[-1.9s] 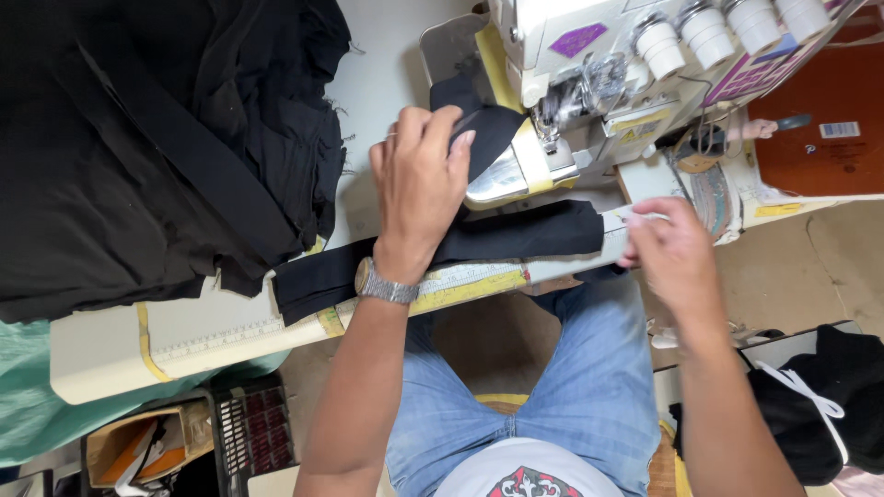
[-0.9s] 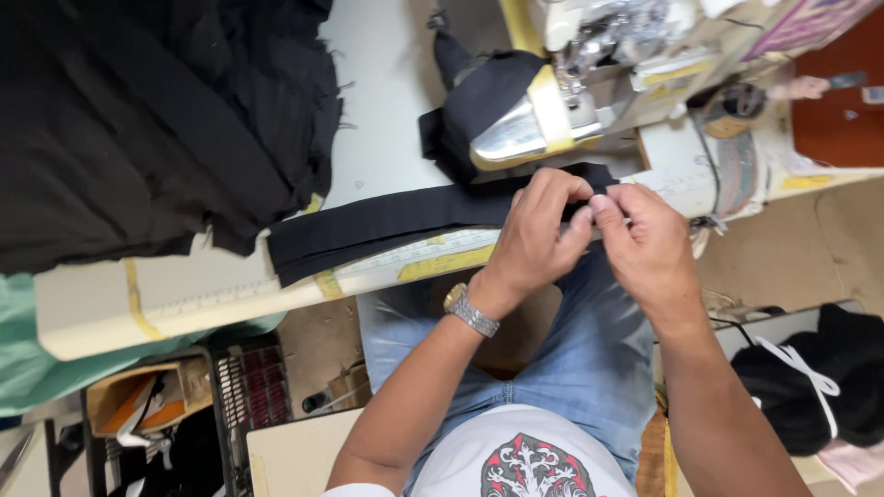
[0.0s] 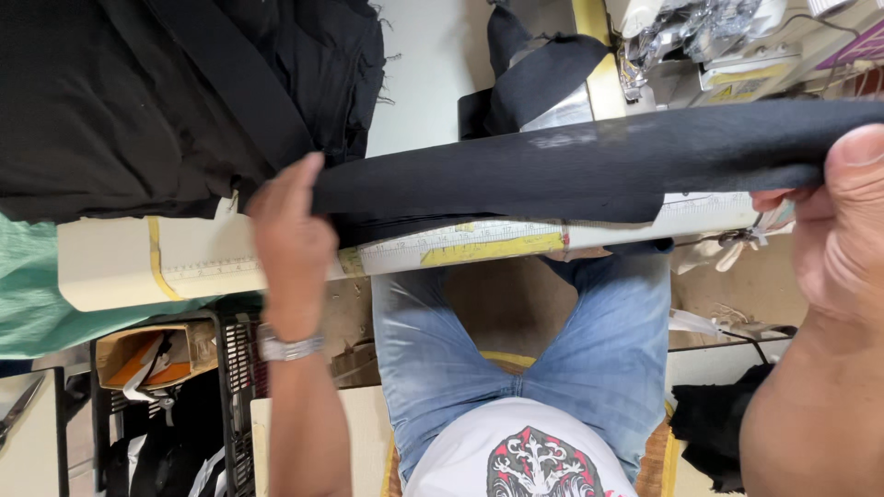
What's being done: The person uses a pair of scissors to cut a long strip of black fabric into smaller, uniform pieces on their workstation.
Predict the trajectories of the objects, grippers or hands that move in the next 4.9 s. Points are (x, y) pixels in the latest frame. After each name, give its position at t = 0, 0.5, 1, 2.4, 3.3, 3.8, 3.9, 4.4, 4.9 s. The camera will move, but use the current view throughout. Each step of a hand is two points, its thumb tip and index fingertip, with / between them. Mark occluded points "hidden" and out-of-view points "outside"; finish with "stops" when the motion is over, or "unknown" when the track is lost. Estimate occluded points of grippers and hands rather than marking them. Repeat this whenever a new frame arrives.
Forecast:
black fabric strip: (566, 159) (521, 238) (566, 273) (594, 61) (556, 68) stops
black fabric strip: hidden (461, 191) (461, 191) (461, 191) (483, 191) (580, 185) (549, 188) (572, 282) (579, 275)
left hand: (298, 218)/(318, 158) (385, 231)/(381, 252) (577, 257)/(567, 257) (584, 49)/(583, 42) (651, 202)/(659, 201) (356, 223)/(382, 160) (288, 236)/(309, 173) (557, 256)/(574, 250) (570, 253)/(575, 247)
right hand: (843, 136)/(814, 140) (616, 236)/(607, 243) (597, 266)/(581, 258) (648, 117)/(657, 118) (704, 204)/(692, 199) (782, 167)/(760, 180) (812, 158)/(792, 168) (597, 241)/(588, 235) (596, 248)/(579, 245)

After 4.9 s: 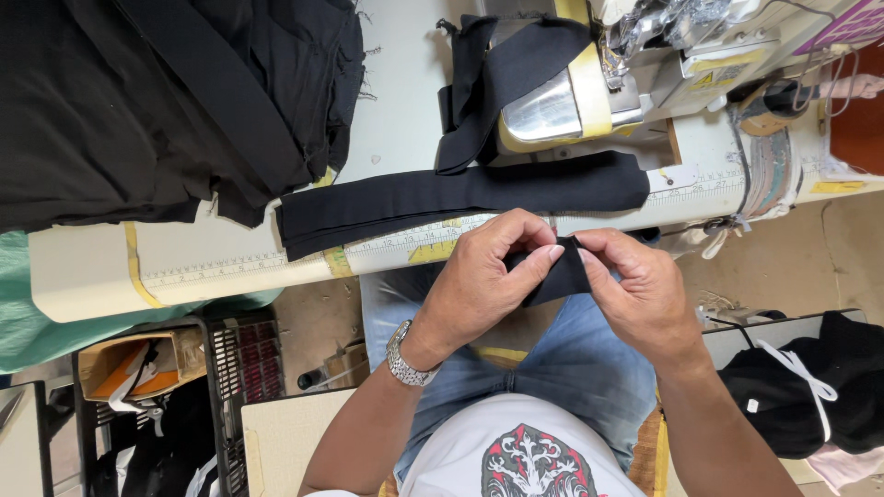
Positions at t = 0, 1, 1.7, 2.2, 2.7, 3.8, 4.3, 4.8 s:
black fabric strip: (559, 273) (604, 110) (529, 60) stops
black fabric strip: (456, 193) (456, 193) (456, 193) (459, 196) (537, 179) (562, 272) (557, 269) (608, 191)
left hand: (551, 251)/(556, 244) (578, 89)/(596, 93) (611, 185)/(618, 183) (622, 198)/(630, 201) (332, 207)/(353, 164) (567, 253)/(574, 247) (561, 252)/(555, 248) (601, 165)/(614, 152)
right hand: (577, 245)/(561, 242) (629, 110)/(639, 99) (703, 186)/(707, 180) (696, 196)/(680, 194) (722, 152)/(710, 165) (588, 240)/(576, 230) (584, 249)/(563, 243) (631, 162)/(620, 153)

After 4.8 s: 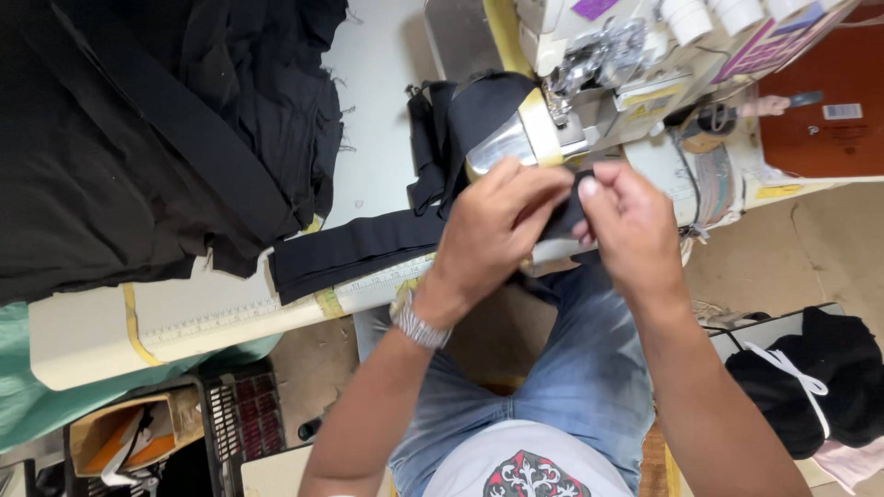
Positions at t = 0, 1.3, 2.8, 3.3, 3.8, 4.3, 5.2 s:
black fabric strip: (564, 214) (484, 116) (484, 116) (484, 116) (484, 116) hidden hidden
black fabric strip: (394, 237) (394, 237) (532, 281) (532, 284) (568, 202) (538, 134) (481, 112)
left hand: (556, 192)/(566, 180) (586, 216)/(584, 212) (511, 268)/(516, 259) (538, 259)/(536, 255) (567, 171)/(578, 163) (532, 116)/(534, 114) (582, 212)/(584, 218)
right hand: (587, 187)/(577, 180) (650, 213)/(645, 213) (560, 240)/(549, 236) (552, 258)/(534, 255) (596, 165)/(588, 156) (573, 136)/(581, 133) (655, 211)/(649, 208)

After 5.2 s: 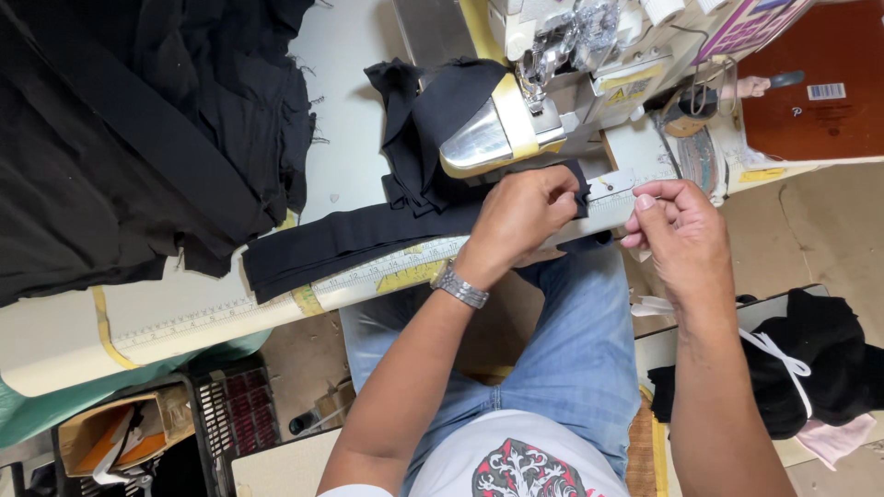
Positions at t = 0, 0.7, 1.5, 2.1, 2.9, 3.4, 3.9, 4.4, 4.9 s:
black fabric strip: (412, 225) (492, 207) (517, 283) (506, 273) (522, 125) (459, 96) stops
black fabric strip: hidden hidden (399, 228) (399, 228) (399, 228) (399, 228) (407, 227) (460, 223) (521, 284)
left hand: (565, 201)/(567, 206) (365, 243)/(379, 189) (520, 264)/(526, 257) (522, 258)/(510, 248) (508, 107)/(518, 105) (559, 200)/(562, 203) (567, 217)/(570, 204) (222, 295)/(226, 244) (521, 265)/(523, 254)
right hand: (639, 198)/(633, 194) (620, 179)/(615, 173) (537, 252)/(525, 245) (539, 257)/(519, 254) (555, 124)/(564, 118) (624, 180)/(623, 180) (586, 211)/(592, 215) (678, 175)/(674, 183) (530, 260)/(523, 253)

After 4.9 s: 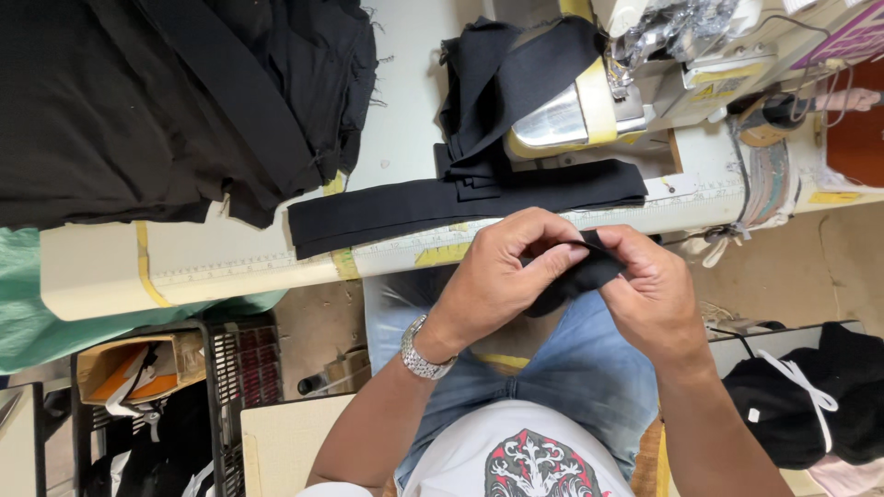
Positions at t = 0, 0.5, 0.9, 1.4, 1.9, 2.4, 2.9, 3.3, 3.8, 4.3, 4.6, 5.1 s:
black fabric strip: (577, 272) (570, 284) (572, 266) (604, 118) (551, 63) (542, 76) stops
black fabric strip: (449, 203) (449, 203) (449, 203) (449, 203) (449, 203) (449, 203) (449, 203) (471, 201) (559, 181) (539, 250) (579, 275) (566, 272)
left hand: (579, 253)/(582, 242) (578, 261)/(567, 258) (576, 237)/(570, 210) (608, 87)/(603, 99) (514, 68)/(513, 45) (640, 204)/(633, 204) (626, 198)/(628, 196) (626, 207)/(627, 203) (321, 226)/(346, 166) (471, 235)/(469, 237) (580, 254)/(582, 247) (569, 256)/(562, 243)
right hand: (582, 250)/(576, 242) (582, 258)/(565, 259) (599, 240)/(579, 239) (631, 109)/(638, 102) (639, 158)/(649, 159) (689, 200)/(707, 183) (709, 220)/(705, 211) (683, 208)/(672, 207) (777, 159)/(764, 182) (603, 239)/(596, 227) (592, 253)/(577, 248) (588, 259)/(563, 257)

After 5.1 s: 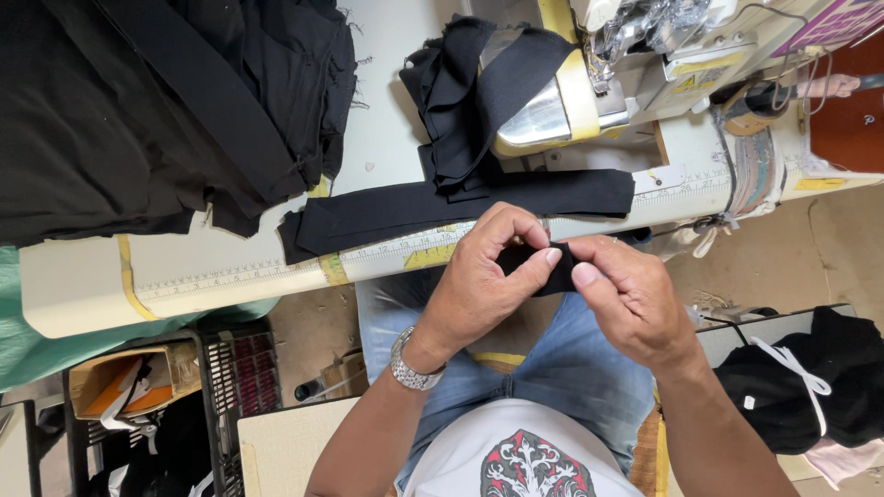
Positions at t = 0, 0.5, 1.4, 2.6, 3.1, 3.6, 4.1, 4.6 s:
black fabric strip: (550, 269) (595, 137) (529, 49) (519, 59) stops
black fabric strip: (449, 207) (449, 207) (449, 207) (456, 207) (470, 217) (579, 268) (564, 268) (611, 179)
left hand: (553, 252)/(547, 240) (596, 110)/(607, 114) (521, 105)/(528, 92) (588, 217)/(593, 183) (243, 239)/(240, 218) (572, 251)/(577, 243) (565, 245)/(557, 247) (603, 136)/(607, 131)
right hand: (573, 254)/(548, 253) (626, 121)/(630, 106) (679, 190)/(681, 178) (628, 191)/(617, 195) (688, 190)/(682, 197) (581, 239)/(570, 231) (587, 243)/(559, 235) (629, 139)/(621, 130)

